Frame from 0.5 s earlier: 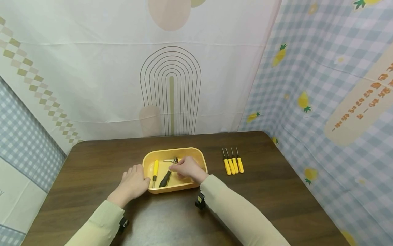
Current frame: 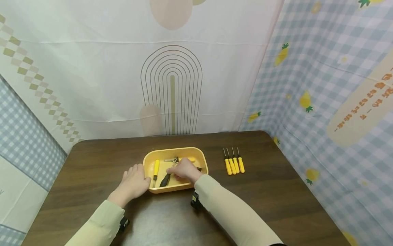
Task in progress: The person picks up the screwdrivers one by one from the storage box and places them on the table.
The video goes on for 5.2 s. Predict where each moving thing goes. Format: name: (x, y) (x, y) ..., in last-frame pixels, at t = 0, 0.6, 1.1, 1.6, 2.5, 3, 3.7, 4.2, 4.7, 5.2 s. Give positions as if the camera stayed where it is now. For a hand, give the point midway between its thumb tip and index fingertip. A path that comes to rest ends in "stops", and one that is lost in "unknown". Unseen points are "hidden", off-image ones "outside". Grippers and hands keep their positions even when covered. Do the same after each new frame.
black-handled screwdriver: (167, 177) (168, 177) (168, 176) (168, 175) (178, 165) (195, 153) (218, 152) (234, 154) (243, 157) (246, 161)
right hand: (173, 172) (172, 173) (172, 173) (173, 171) (181, 158) (196, 147) (218, 146) (233, 148) (244, 151) (247, 155)

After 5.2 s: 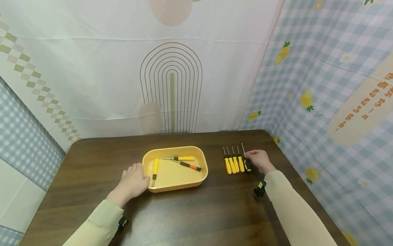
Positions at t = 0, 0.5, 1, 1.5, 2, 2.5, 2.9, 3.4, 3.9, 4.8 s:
right hand: (247, 154) (245, 155) (243, 155) (245, 156) (245, 156) (246, 151) (235, 144) (211, 143) (195, 147) (183, 159)

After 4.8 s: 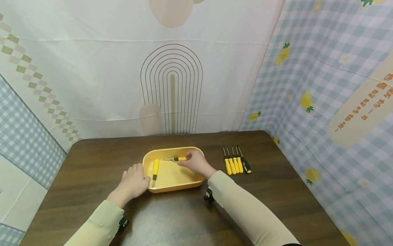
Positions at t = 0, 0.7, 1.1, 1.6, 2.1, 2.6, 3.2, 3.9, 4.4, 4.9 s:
black and orange screwdriver: hidden (183, 165) (183, 169) (184, 169) (183, 170) (184, 167) (191, 156) (208, 154) (222, 154) (240, 154)
right hand: (183, 159) (184, 165) (184, 169) (183, 169) (183, 169) (182, 164) (189, 153) (207, 151) (222, 150) (241, 148)

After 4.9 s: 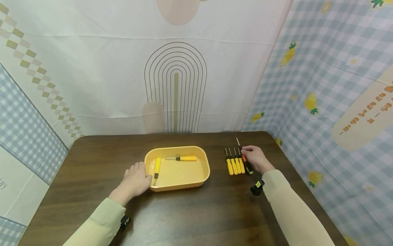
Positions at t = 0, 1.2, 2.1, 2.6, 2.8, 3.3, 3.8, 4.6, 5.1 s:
black and orange screwdriver: (243, 154) (250, 161) stops
right hand: (243, 149) (250, 158) (252, 153) (238, 144) (229, 142) (207, 140) (189, 146) (182, 155) (181, 159)

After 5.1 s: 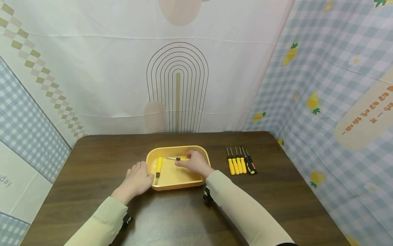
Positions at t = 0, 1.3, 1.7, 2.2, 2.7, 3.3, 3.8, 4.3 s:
yellow-handled screwdriver: (184, 159) (182, 166) (182, 167) (185, 158) (195, 149) (214, 147) (231, 146) (246, 149)
right hand: (182, 159) (183, 165) (183, 166) (186, 158) (197, 150) (215, 147) (233, 146) (248, 148)

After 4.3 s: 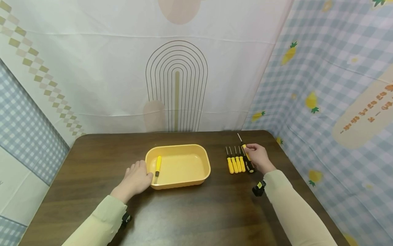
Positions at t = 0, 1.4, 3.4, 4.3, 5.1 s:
yellow-handled screwdriver: (245, 148) (253, 158) stops
right hand: (247, 147) (255, 160) (207, 141) (177, 156) (163, 165)

